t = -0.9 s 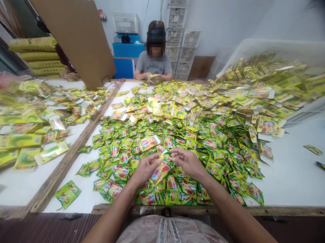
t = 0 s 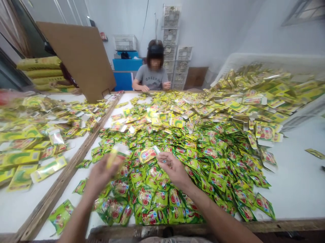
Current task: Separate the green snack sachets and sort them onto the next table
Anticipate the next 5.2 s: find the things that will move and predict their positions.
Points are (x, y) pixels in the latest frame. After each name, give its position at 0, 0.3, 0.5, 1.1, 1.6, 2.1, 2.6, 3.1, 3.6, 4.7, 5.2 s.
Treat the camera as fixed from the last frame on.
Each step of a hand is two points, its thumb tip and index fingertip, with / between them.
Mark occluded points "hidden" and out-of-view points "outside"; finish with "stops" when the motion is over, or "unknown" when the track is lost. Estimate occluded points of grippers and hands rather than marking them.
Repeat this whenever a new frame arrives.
yellow snack box: (149, 155) (149, 155) (150, 155) (154, 170) (156, 176) (156, 181) (151, 176) (151, 182) (153, 182) hidden hidden
small yellow sachet: hidden (190, 144) (189, 145) (173, 159) (164, 166) (163, 168) hidden hidden hidden hidden hidden
green snack sachet: hidden hidden hidden hidden hidden hidden (172, 156) (160, 165) (159, 167) hidden hidden
right hand: (159, 164)/(158, 157) (192, 145)/(191, 143) (189, 148)/(189, 141) (170, 157)/(170, 155) (164, 165)/(165, 167) (164, 159)/(163, 159) (170, 156)/(171, 154) (160, 167)/(160, 166) (160, 164)/(162, 162) (170, 144)/(171, 139) (181, 146)/(182, 145)

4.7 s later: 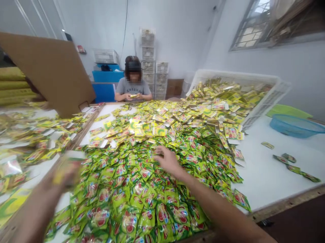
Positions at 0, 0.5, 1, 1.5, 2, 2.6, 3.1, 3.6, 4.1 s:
yellow snack box: hidden hidden hidden hidden hidden hidden hidden (139, 145) (139, 179)
small yellow sachet: hidden (166, 151) (162, 158) (162, 166) (149, 178) (147, 176) (157, 171) (159, 168) (154, 175)
right hand: (154, 154)/(154, 149) (165, 155)/(167, 153) (160, 159)/(159, 151) (158, 167)/(160, 165) (147, 176)/(150, 175) (147, 169)/(146, 165) (153, 170)/(154, 169) (157, 166)/(155, 164) (150, 173)/(151, 170)

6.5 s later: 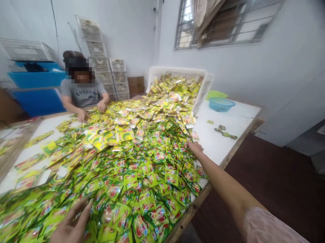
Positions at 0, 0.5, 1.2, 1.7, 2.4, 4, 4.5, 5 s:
yellow snack box: hidden hidden hidden hidden hidden (78, 218) (93, 231) (95, 232)
small yellow sachets: hidden (183, 137) (118, 170) (111, 189) (106, 200) hidden hidden hidden
green snack sachet: hidden hidden hidden hidden hidden (123, 187) (106, 196) (106, 197)
right hand: (185, 140)/(190, 141) (178, 139)/(180, 137) (117, 170)/(116, 172) (113, 183)/(112, 183) (111, 192)/(122, 188) (118, 190)/(124, 187) (104, 196)/(109, 191) (101, 203)/(106, 193)

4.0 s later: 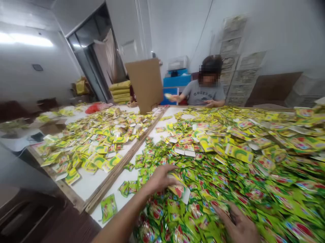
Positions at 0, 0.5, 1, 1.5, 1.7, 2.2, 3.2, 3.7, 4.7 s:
yellow snack box: (178, 188) (190, 214) (190, 216) (192, 219) (192, 219) hidden hidden hidden hidden
small yellow sachet: hidden hidden hidden hidden hidden (225, 215) (216, 211) (212, 203) (217, 202)
green snack sachet: (219, 207) (210, 201) (207, 201) hidden hidden hidden hidden hidden hidden
left hand: (182, 184)/(180, 169) (190, 208)/(188, 205) (191, 212)/(190, 208) (190, 210)/(193, 205) (191, 210)/(193, 207) (132, 136)/(121, 133) (208, 202)/(204, 196) (211, 201)/(201, 193) (195, 166)/(187, 160)
right hand: (215, 206)/(218, 206) (211, 199)/(212, 199) (204, 202)/(207, 196) (206, 211)/(203, 209) (199, 214)/(199, 210) (238, 208)/(239, 201) (217, 212)/(221, 207) (213, 202)/(214, 194) (215, 202)/(216, 203)

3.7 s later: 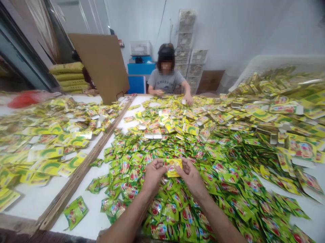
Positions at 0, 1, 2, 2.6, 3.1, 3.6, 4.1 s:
yellow snack box: hidden (156, 137) (163, 176) (161, 180) (159, 183) hidden hidden
left hand: (173, 166)/(166, 163) (161, 145)/(155, 141) (166, 176)/(167, 168) (164, 172)/(164, 168) (162, 173)/(163, 169) (108, 124)/(93, 120) (159, 135)/(151, 129)
right hand: (174, 166)/(175, 161) (176, 166)/(177, 167) (172, 168)/(173, 168) (171, 168)/(171, 166) (161, 179)/(160, 178) (174, 151)/(174, 151) (162, 146)/(163, 137)

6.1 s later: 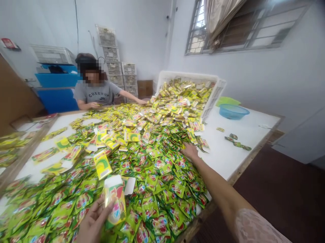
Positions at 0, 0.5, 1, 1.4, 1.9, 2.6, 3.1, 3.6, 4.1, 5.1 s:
yellow snack box: (115, 200) (104, 209) (86, 226) (93, 224) (92, 225) (95, 240) outside (79, 242) outside outside
small yellow sachets: (183, 146) (175, 137) (132, 162) (124, 161) (124, 161) hidden hidden hidden hidden hidden
small yellow sachet: hidden hidden hidden hidden (127, 172) (109, 205) (109, 215) hidden hidden hidden
green snack sachet: hidden hidden hidden hidden hidden hidden hidden hidden (140, 235) (97, 220)
left hand: (113, 202)/(110, 196) (100, 206)/(100, 199) (83, 224)/(88, 211) (89, 223)/(94, 213) (88, 225)/(93, 216) (93, 231)/(98, 222) (97, 236)/(102, 223) (76, 234)/(80, 221) (85, 236)/(88, 223) (91, 237)/(96, 221)
right hand: (182, 151)/(184, 143) (178, 140)/(177, 139) (136, 168)/(138, 166) (138, 160)/(136, 161) (124, 172)/(127, 174) (108, 201)/(117, 200) (108, 214)/(115, 218) (126, 184)/(129, 189) (130, 222)/(128, 209) (96, 221)/(95, 214)

